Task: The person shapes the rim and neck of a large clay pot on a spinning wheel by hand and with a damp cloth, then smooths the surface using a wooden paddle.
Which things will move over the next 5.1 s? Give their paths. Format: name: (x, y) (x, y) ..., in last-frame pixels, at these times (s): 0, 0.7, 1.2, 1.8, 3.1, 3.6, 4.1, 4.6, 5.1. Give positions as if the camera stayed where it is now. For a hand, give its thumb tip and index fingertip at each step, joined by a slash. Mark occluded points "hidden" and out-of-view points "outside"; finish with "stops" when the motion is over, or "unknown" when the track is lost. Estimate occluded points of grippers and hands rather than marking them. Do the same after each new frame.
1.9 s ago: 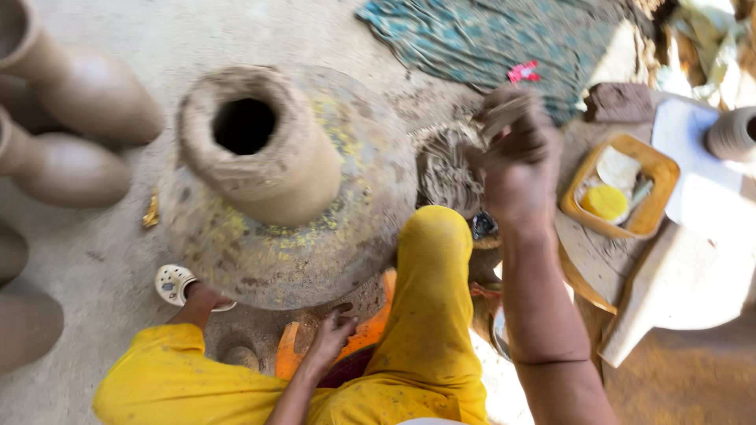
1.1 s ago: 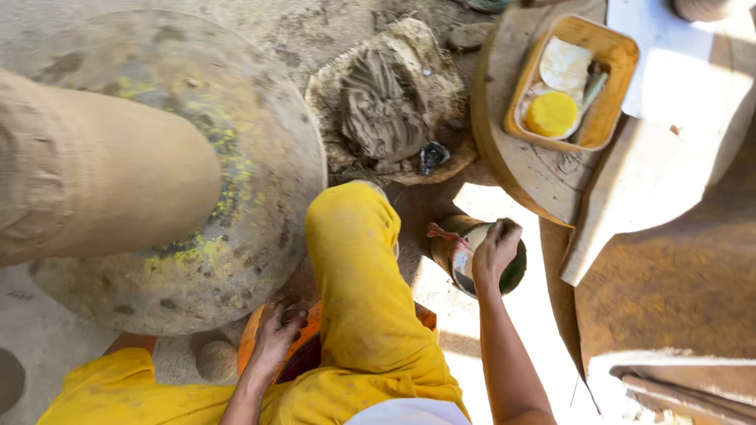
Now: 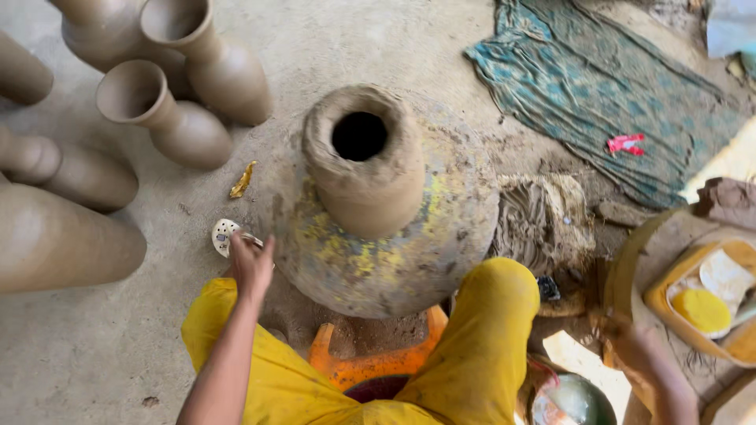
round pottery wheel: (376, 207) (360, 193) (357, 190) (350, 191) (347, 190) (360, 189) (357, 187) (347, 185) (356, 188)
left hand: (272, 239)/(246, 234) (389, 315)/(391, 313) (404, 341)/(401, 326) (264, 191)/(255, 185) (327, 282)/(331, 282) (408, 328)/(407, 319) (408, 334)/(407, 323) (248, 172)/(245, 173) (410, 331)/(408, 324)
right hand: (615, 320)/(610, 304) (352, 112)/(346, 53) (389, 110)/(400, 66) (384, 108)/(394, 49) (388, 104)/(392, 52) (378, 103)/(378, 35) (376, 98)/(374, 31) (379, 98)/(377, 35) (376, 101)/(374, 42)

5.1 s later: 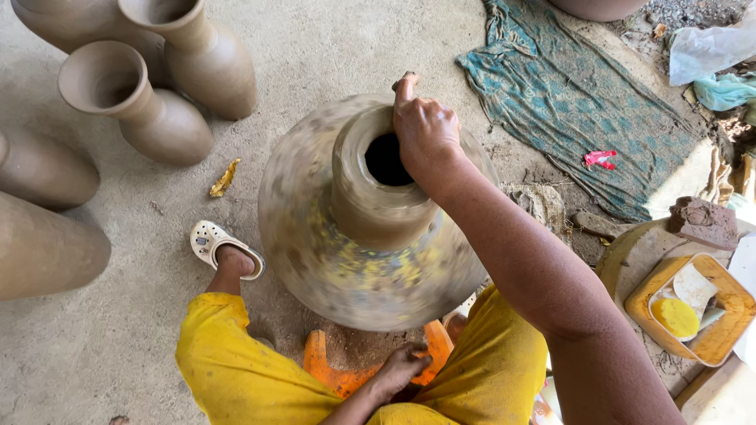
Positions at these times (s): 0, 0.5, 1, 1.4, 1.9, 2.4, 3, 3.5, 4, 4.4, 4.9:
left hand: (428, 356)/(422, 347) (374, 306)/(377, 304) (307, 285)/(294, 293) (428, 359)/(423, 346) (430, 365)/(425, 352) (429, 363)/(423, 351) (428, 362)/(422, 347) (427, 366)/(421, 350) (429, 366)/(421, 350) (305, 227)/(298, 219) (284, 258)/(251, 268)
right hand: (415, 135)/(419, 76) (417, 136)/(417, 77) (415, 129)/(419, 75) (416, 137)/(415, 81) (419, 138)/(413, 76) (423, 137)/(415, 73) (423, 141)/(410, 71) (425, 135)/(411, 66) (423, 130)/(404, 61) (420, 137)/(404, 67) (423, 135)/(408, 67)

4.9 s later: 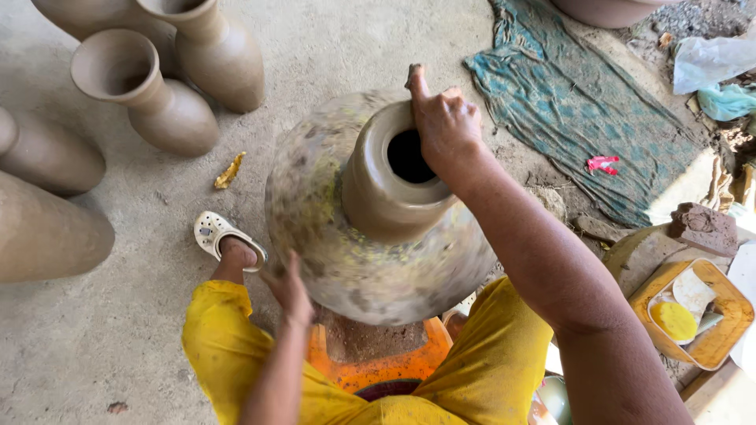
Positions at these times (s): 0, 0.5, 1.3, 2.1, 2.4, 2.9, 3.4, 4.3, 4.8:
tall cylindrical clay pot: (399, 171) (401, 169) (398, 173) (379, 163) stops
small reddish damp cloth: hidden hidden hidden (521, 356) (521, 356) (521, 356) (521, 356) (521, 356) (521, 326)
left hand: (293, 251)/(259, 261) (299, 245)/(258, 250) (419, 345)/(409, 334) (398, 344)/(392, 333) (394, 339)/(387, 326) (390, 351)/(385, 336) (380, 355)/(377, 339) (385, 356)/(376, 338) (380, 352)/(373, 332)
right hand: (436, 133)/(424, 65) (436, 135)/(426, 67) (432, 140)/(429, 75) (605, 176)/(608, 142) (576, 199)/(561, 179) (570, 232)/(570, 244) (510, 383)/(508, 381) (485, 417)/(500, 398) (510, 339)/(514, 325)

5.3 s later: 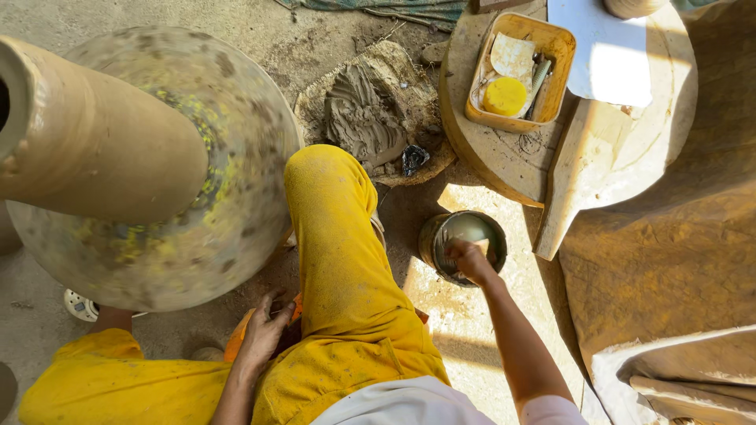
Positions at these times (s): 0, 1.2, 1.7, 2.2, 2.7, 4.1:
small reddish damp cloth: (456, 248) (460, 229) (451, 236) (464, 254) (494, 260) (558, 197)
left hand: (293, 302)/(285, 288) (291, 306)/(284, 293) (287, 305)/(279, 292) (253, 307)/(242, 277) (469, 275)/(483, 230) (610, 175)/(611, 153)
right hand: (458, 250)/(445, 242) (448, 230)/(449, 233) (441, 234)/(438, 232) (487, 219)/(479, 219) (498, 254)/(516, 239) (506, 228)/(512, 209)

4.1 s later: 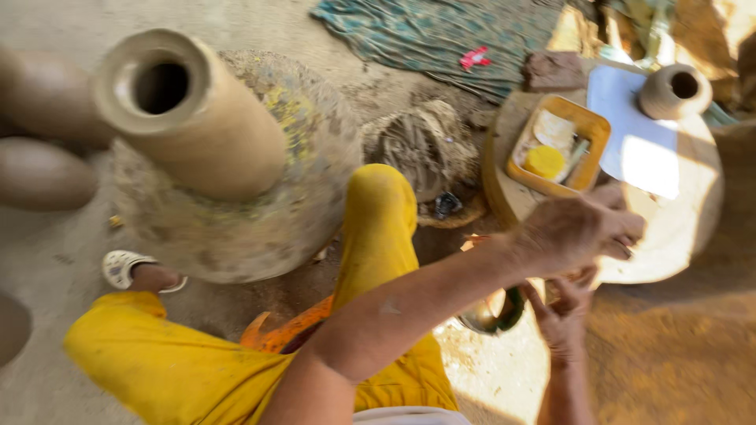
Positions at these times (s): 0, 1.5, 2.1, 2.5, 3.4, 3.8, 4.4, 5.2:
round pottery wheel: (239, 169) (257, 182) (264, 185) (252, 183) (252, 185) (258, 183) (270, 182) (257, 176)
tall cylindrical clay pot: (193, 116) (193, 116) (208, 133) (215, 133) (212, 132) (215, 130) (217, 131) (217, 124)
small reddish damp cloth: (587, 262) (117, 6) (175, 28) (188, 36) (186, 34) (186, 32) (192, 35) (193, 22)
left hand: (633, 252)/(635, 235) (243, 275)/(221, 295) (177, 229)/(155, 241) (202, 251)/(182, 283) (202, 253)/(185, 278) (210, 261)/(207, 281) (347, 298)/(343, 288) (204, 251)/(206, 275)
right hand: (527, 287)/(535, 272) outside (204, 106)/(201, 62) (214, 80)/(210, 63) (205, 80)/(205, 60) (210, 75)/(210, 57) (211, 79)/(214, 62) (212, 71)/(215, 57)

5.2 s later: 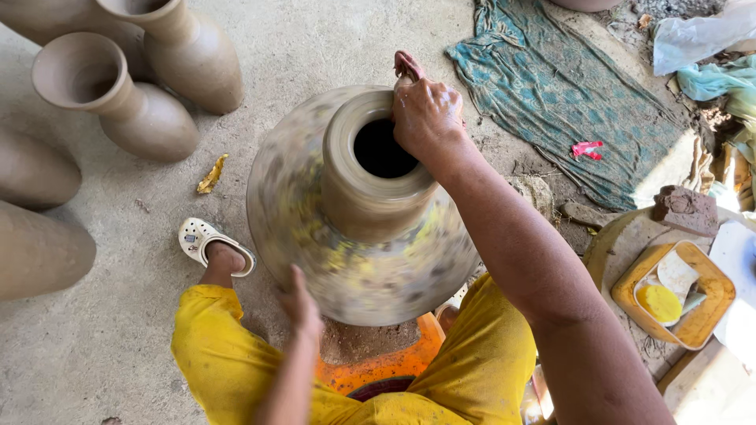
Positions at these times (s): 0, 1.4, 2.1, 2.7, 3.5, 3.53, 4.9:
left hand: (300, 271)/(282, 286) (416, 358)/(408, 342) (281, 213)/(267, 206) (259, 240)/(227, 243) (318, 302)/(301, 302) (304, 289)/(286, 289) (411, 357)/(405, 343)

